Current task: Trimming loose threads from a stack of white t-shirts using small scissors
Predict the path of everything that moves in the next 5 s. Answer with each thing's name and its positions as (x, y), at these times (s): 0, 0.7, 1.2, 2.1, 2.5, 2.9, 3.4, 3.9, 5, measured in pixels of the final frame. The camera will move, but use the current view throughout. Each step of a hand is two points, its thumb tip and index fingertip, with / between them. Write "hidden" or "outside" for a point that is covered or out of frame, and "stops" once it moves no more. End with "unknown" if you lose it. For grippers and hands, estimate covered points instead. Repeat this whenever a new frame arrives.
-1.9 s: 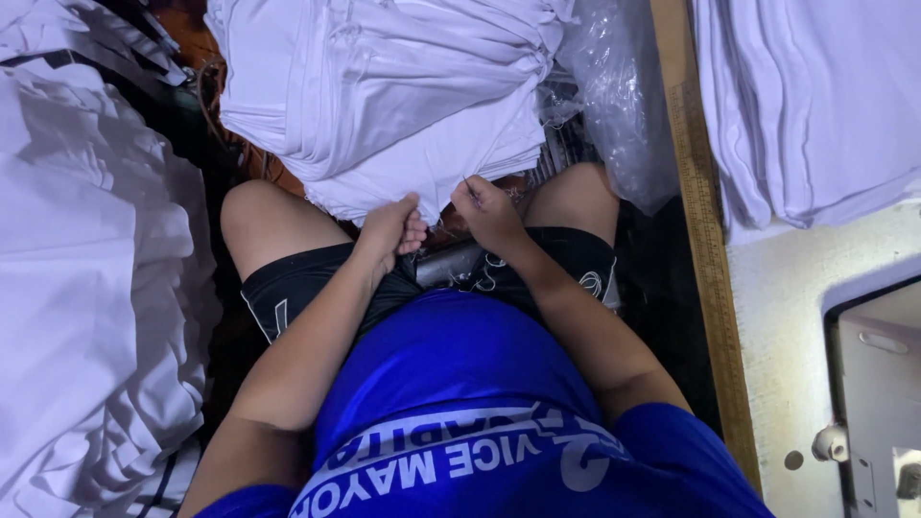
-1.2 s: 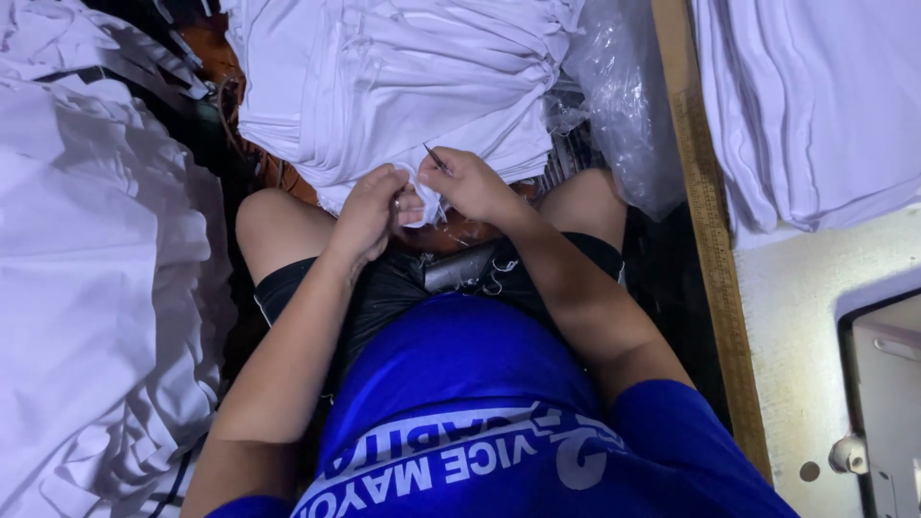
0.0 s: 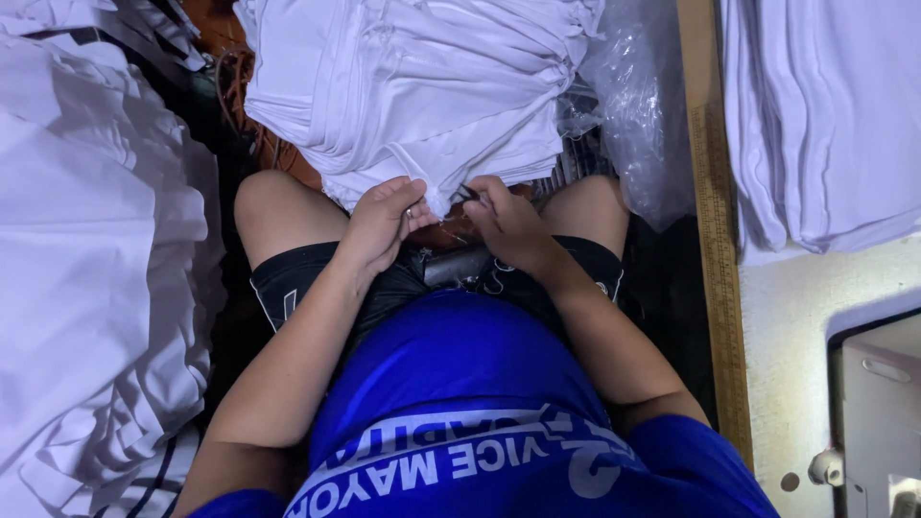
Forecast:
pink thread snips: (476, 199) (479, 202) (476, 205) (460, 203) (470, 220) (470, 185) (479, 184) (488, 184) (494, 197)
left hand: (424, 184)/(427, 195) (428, 185)/(433, 193) (436, 193)/(441, 198) (433, 187)/(432, 196) (429, 181)/(431, 191) (453, 202)/(454, 193) (440, 198)/(449, 188) (454, 203)/(456, 201) (445, 198)/(456, 205)
right hand: (468, 202)/(470, 189) (461, 207)/(469, 190) (465, 217)/(455, 219) (455, 212)/(460, 196) (463, 227)/(470, 208) (455, 199)/(458, 181) (462, 191)/(463, 197) (467, 184)/(474, 199) (461, 198)/(472, 191)

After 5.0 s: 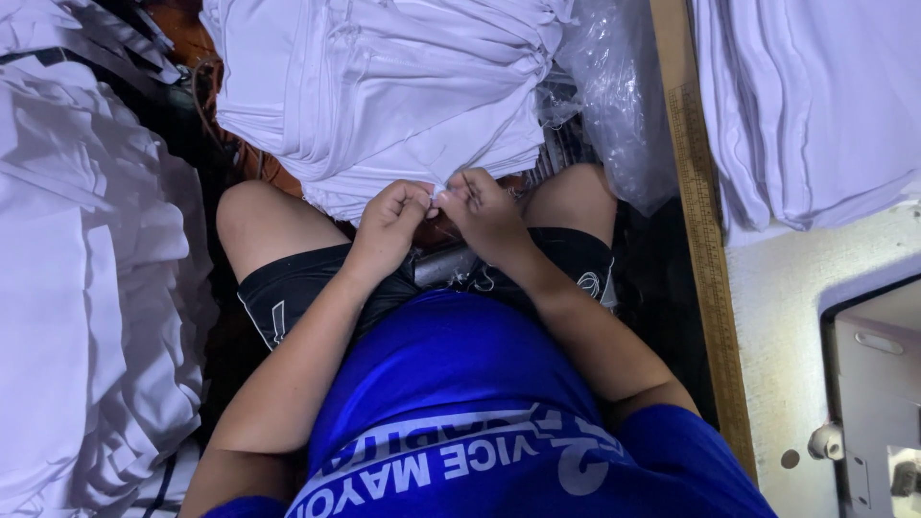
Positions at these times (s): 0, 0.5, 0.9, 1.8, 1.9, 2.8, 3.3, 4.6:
pink thread snips: (472, 193) (474, 163) (496, 180) (433, 198) (430, 180) (442, 189) (456, 180) (447, 188)
white t-shirt: (429, 147) (424, 150) (404, 84) (410, 86) (410, 86) hidden hidden hidden
left hand: (422, 198)/(433, 204) (430, 226)/(401, 239) (353, 18)/(345, 35) (409, 223)/(404, 205) (430, 226)/(421, 207) (401, 181)/(398, 200) (398, 174)/(397, 188) (402, 177)/(402, 191)
right hand: (438, 197)/(450, 188) (448, 177)/(452, 179) (480, 176)/(481, 202) (422, 205)/(422, 207) (424, 203)/(423, 209) (422, 194)/(428, 187) (446, 183)/(444, 181) (429, 203)/(424, 212)

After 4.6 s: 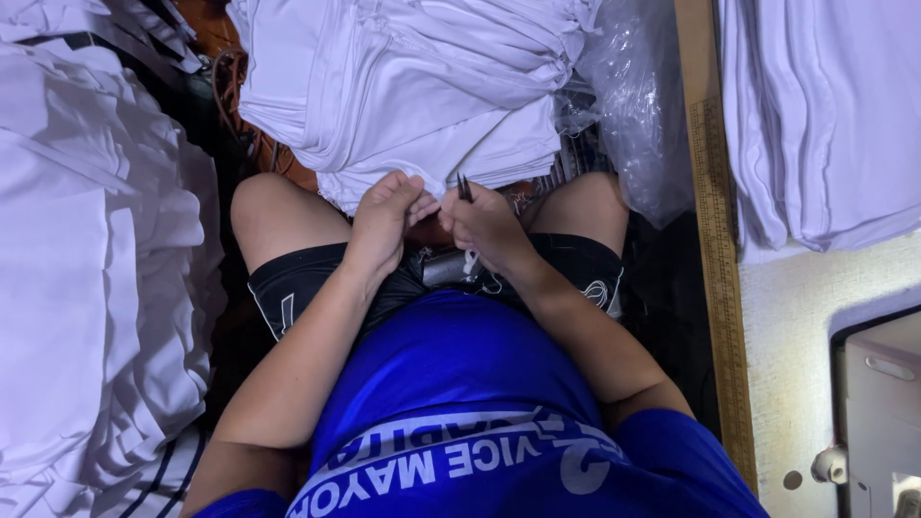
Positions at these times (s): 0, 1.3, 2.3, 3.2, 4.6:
pink thread snips: (465, 193) (476, 222) (450, 185) (466, 184) (480, 186)
left hand: (420, 180)/(420, 193) (409, 170)/(409, 182) (423, 197)/(438, 187) (442, 202)/(427, 199) (435, 204)/(441, 209)
right hand: (446, 207)/(441, 216) (451, 229)/(458, 200) (431, 190)/(436, 188) (444, 189)/(443, 190) (452, 184)/(461, 192)

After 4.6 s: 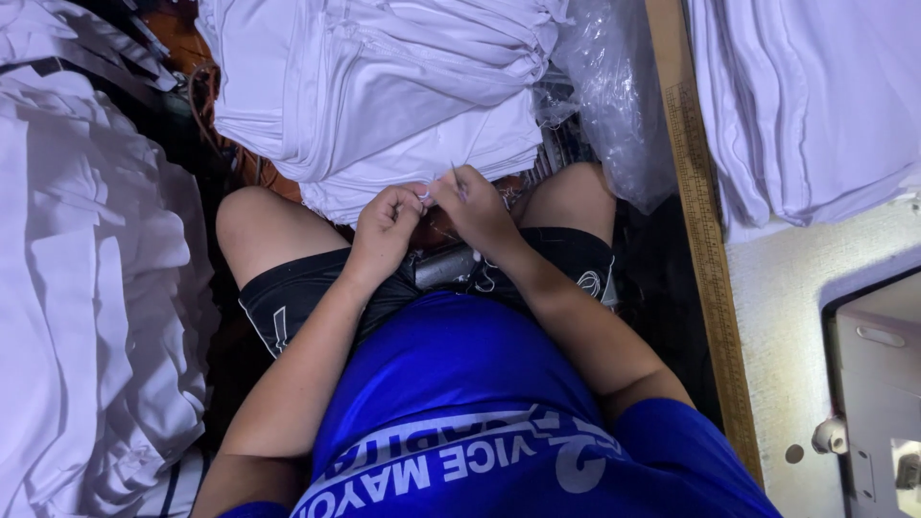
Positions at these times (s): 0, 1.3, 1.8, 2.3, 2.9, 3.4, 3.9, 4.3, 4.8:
pink thread snips: (460, 184) (458, 172) (440, 137) stops
white t-shirt: (427, 148) (404, 66) hidden hidden hidden hidden hidden hidden hidden
bundle of white t-shirts: (381, 65) (381, 65) (381, 65) outside outside outside outside outside outside
left hand: (415, 205)/(422, 211) (335, 3)/(336, 9) outside/(339, 2) (366, 46)/(365, 46) (277, 101)/(256, 81) outside outside outside (634, 7)/outside
right hand: (431, 184)/(441, 192) (462, 178)/(464, 179) (374, 66)/outside (350, 60)/(352, 19) (381, 25)/outside outside outside outside (808, 192)/outside

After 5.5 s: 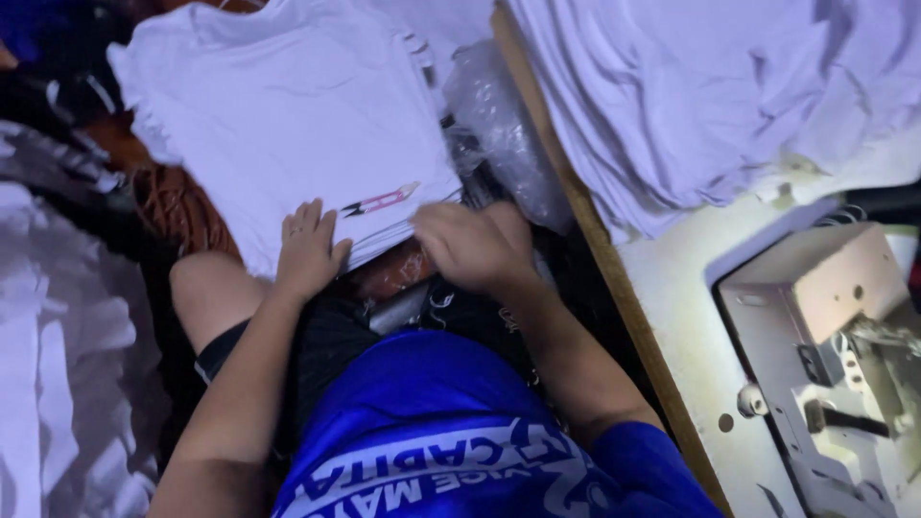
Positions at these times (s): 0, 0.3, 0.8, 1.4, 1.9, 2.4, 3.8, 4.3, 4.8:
pink thread snips: (380, 201) (365, 200) (653, 257) (677, 292) stops
bundle of white t-shirts: (288, 122) (288, 122) (288, 122) (288, 122) (314, 137) (311, 139) (230, 8) (277, 163) (285, 132)
left hand: (350, 240)/(332, 215) (358, 253)/(336, 208) (373, 254)/(347, 203) (457, 284)/(458, 283) (351, 262)/(326, 217) (350, 265)/(325, 221) outside unknown
right hand: (418, 236)/(408, 225) (381, 201)/(376, 193) (652, 273)/(667, 259) (509, 225)/(509, 208) (426, 170)/(444, 171) (424, 174)/(439, 179) outside outside (423, 167)/(416, 139)

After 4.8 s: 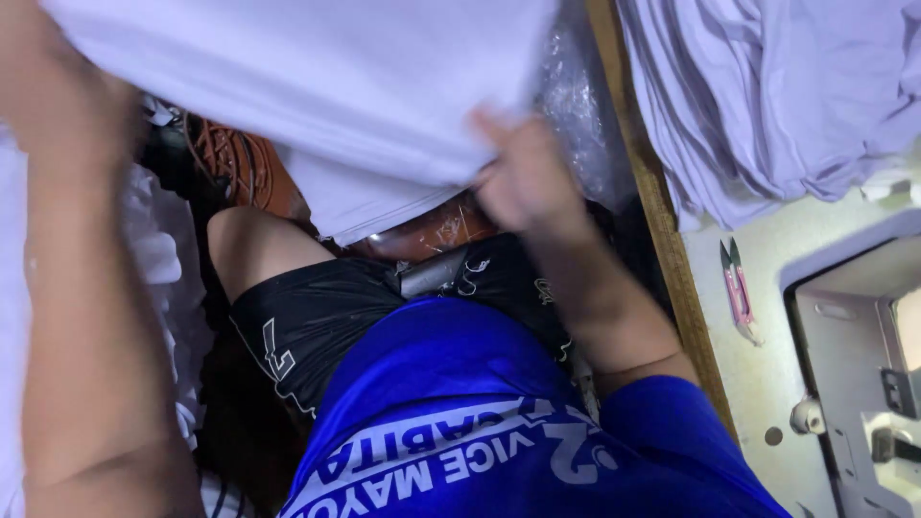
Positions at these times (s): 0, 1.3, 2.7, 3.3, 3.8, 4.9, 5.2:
pink thread snips: (737, 286) hidden (414, 149) (432, 172) (442, 180) (428, 172) (437, 191)
bundle of white t-shirts: (331, 65) (352, 76) stops
white t-shirt: hidden (441, 127) (347, 75) (356, 67) (347, 68) (351, 63) (350, 50)
left hand: (115, 17)/outside outside/(649, 514) (401, 181)/(408, 191) (408, 184)/(409, 197) (401, 171)/(406, 184) (406, 161)/(414, 179) (342, 104)/(346, 115)
right hand: (474, 113)/(470, 80) (689, 245)/(678, 222) (398, 148)/(395, 162) (422, 165)/(420, 169) (430, 180)/(434, 167) (411, 167)/(413, 163) (418, 186)/(424, 185)

